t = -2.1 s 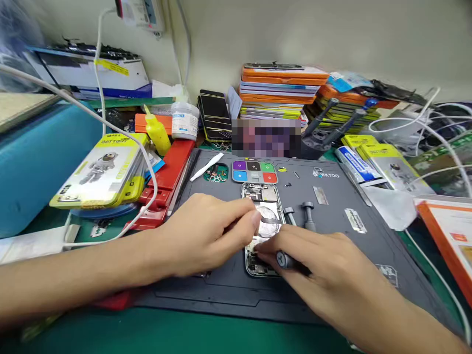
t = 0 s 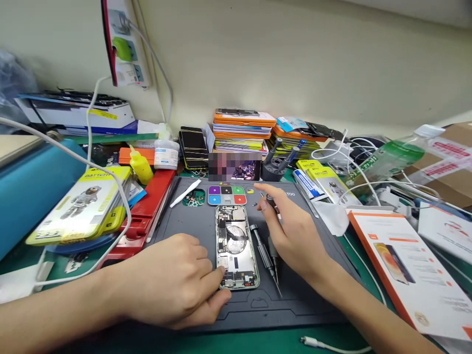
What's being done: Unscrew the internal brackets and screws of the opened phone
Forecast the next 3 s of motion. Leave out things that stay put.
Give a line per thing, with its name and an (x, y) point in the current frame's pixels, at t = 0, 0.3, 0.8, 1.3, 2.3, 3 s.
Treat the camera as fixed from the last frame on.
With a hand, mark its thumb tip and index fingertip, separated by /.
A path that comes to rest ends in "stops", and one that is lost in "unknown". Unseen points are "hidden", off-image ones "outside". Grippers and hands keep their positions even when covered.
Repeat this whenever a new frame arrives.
grey precision screwdriver: (271, 205) (273, 207) (233, 237) (204, 241) (236, 243) (236, 240)
left hand: (227, 289)/(228, 277) (223, 289)/(228, 274) (219, 292)/(217, 271) (217, 286)/(202, 287) (218, 285)/(208, 282) (217, 280)/(214, 275)
right hand: (266, 203)/(256, 186) (269, 204)/(260, 187) (235, 241)/(219, 240) (212, 247)/(192, 248) (248, 230)/(242, 205) (242, 234)/(240, 203)

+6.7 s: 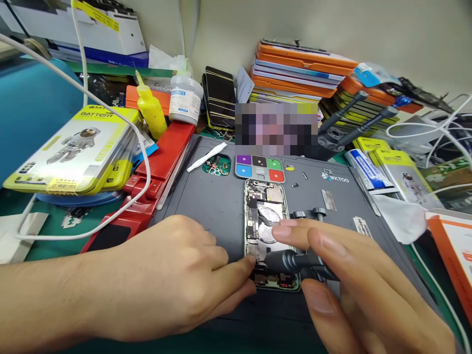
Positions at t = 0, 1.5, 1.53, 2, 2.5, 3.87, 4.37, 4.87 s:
grey precision screwdriver: (296, 263) hidden hidden (284, 271) (327, 262) hidden hidden (314, 270)
left hand: (249, 285)/(248, 269) (259, 282)/(223, 291) (259, 281)/(221, 292) (259, 280)/(226, 287) (251, 284)/(240, 270) (251, 286)/(243, 271) (252, 284)/(242, 271) (250, 310)/(228, 297)

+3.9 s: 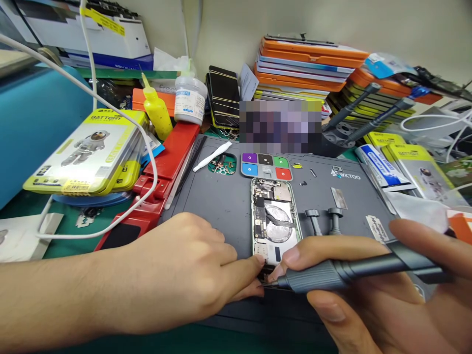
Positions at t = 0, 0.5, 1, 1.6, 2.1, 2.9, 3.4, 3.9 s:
grey precision screwdriver: hidden hidden (327, 271) (302, 266) (299, 256) (306, 284) (417, 189) (372, 227)
small black phone speaker module: hidden hidden hidden hidden hidden (213, 303) (198, 282) (216, 293)
left hand: (261, 287)/(252, 271) (262, 285)/(250, 271) (261, 311)/(237, 297) (261, 311)/(230, 305) (263, 304)/(235, 292) (251, 217)/(230, 248) (206, 281)/(211, 256) (223, 272)/(214, 268)

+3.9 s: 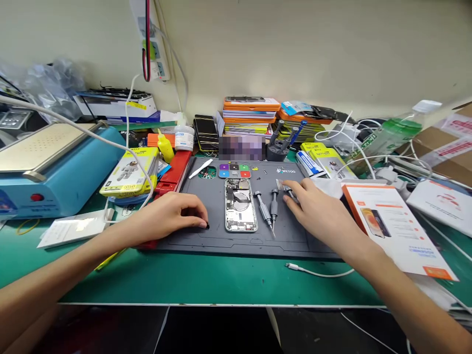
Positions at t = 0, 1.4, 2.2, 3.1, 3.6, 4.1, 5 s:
grey precision screwdriver: (292, 195) (284, 185) (279, 191) (277, 189) (277, 189) (237, 194) (239, 185)
small black phone speaker module: (204, 225) (206, 217) (246, 222) (246, 220) (243, 219) stops
left hand: (208, 221)/(204, 223) (209, 192)/(210, 195) (246, 224)/(249, 220) (242, 223)/(250, 227) (241, 234)/(258, 228) (237, 249)/(254, 231) (242, 237)/(249, 228)
right hand: (287, 193)/(284, 184) (284, 176)/(281, 182) (280, 183)/(276, 180) (278, 185)/(275, 180) (277, 192)/(278, 165) (246, 195)/(246, 196) (248, 182)/(246, 180)

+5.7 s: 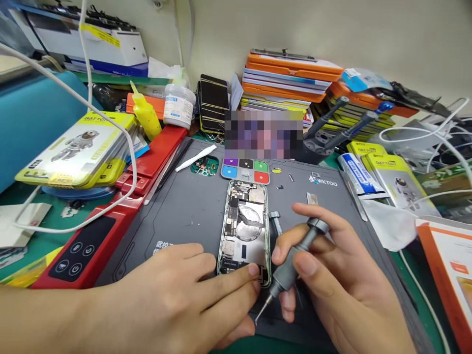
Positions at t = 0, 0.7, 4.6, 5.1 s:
grey precision screwdriver: (292, 265) (282, 262) (297, 271) (295, 274)
left hand: (254, 318)/(261, 284) (240, 303)/(260, 282) (224, 331)/(255, 303) (230, 326)/(258, 301)
right hand: (298, 238)/(290, 206) (290, 239)/(286, 211) (294, 272)/(280, 246) (307, 273)/(282, 259)

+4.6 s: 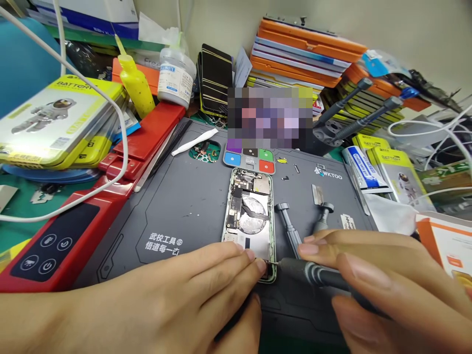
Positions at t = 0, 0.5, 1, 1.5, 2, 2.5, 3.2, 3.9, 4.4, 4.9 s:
grey precision screwdriver: (324, 276) (321, 278) (391, 290) (226, 225) (324, 244) (309, 256) (304, 259) (310, 258) (309, 267) (294, 257)
left hand: (226, 328)/(259, 300) (235, 328)/(263, 299) (243, 333)/(256, 302) (244, 318)/(239, 301) (267, 334)/(247, 296) (280, 324)/(254, 301) (270, 331)/(251, 304) (266, 342)/(253, 297) (240, 338)/(253, 306) (232, 328)/(252, 304)
right hand: (312, 273)/(314, 249) (326, 274)/(319, 267) (328, 269)/(346, 244) (241, 235)/(223, 227) (347, 218)/(345, 177) (330, 239)/(333, 198) (320, 237)/(321, 196) (331, 235)/(332, 191) (278, 263)/(287, 232) (283, 271)/(318, 233)

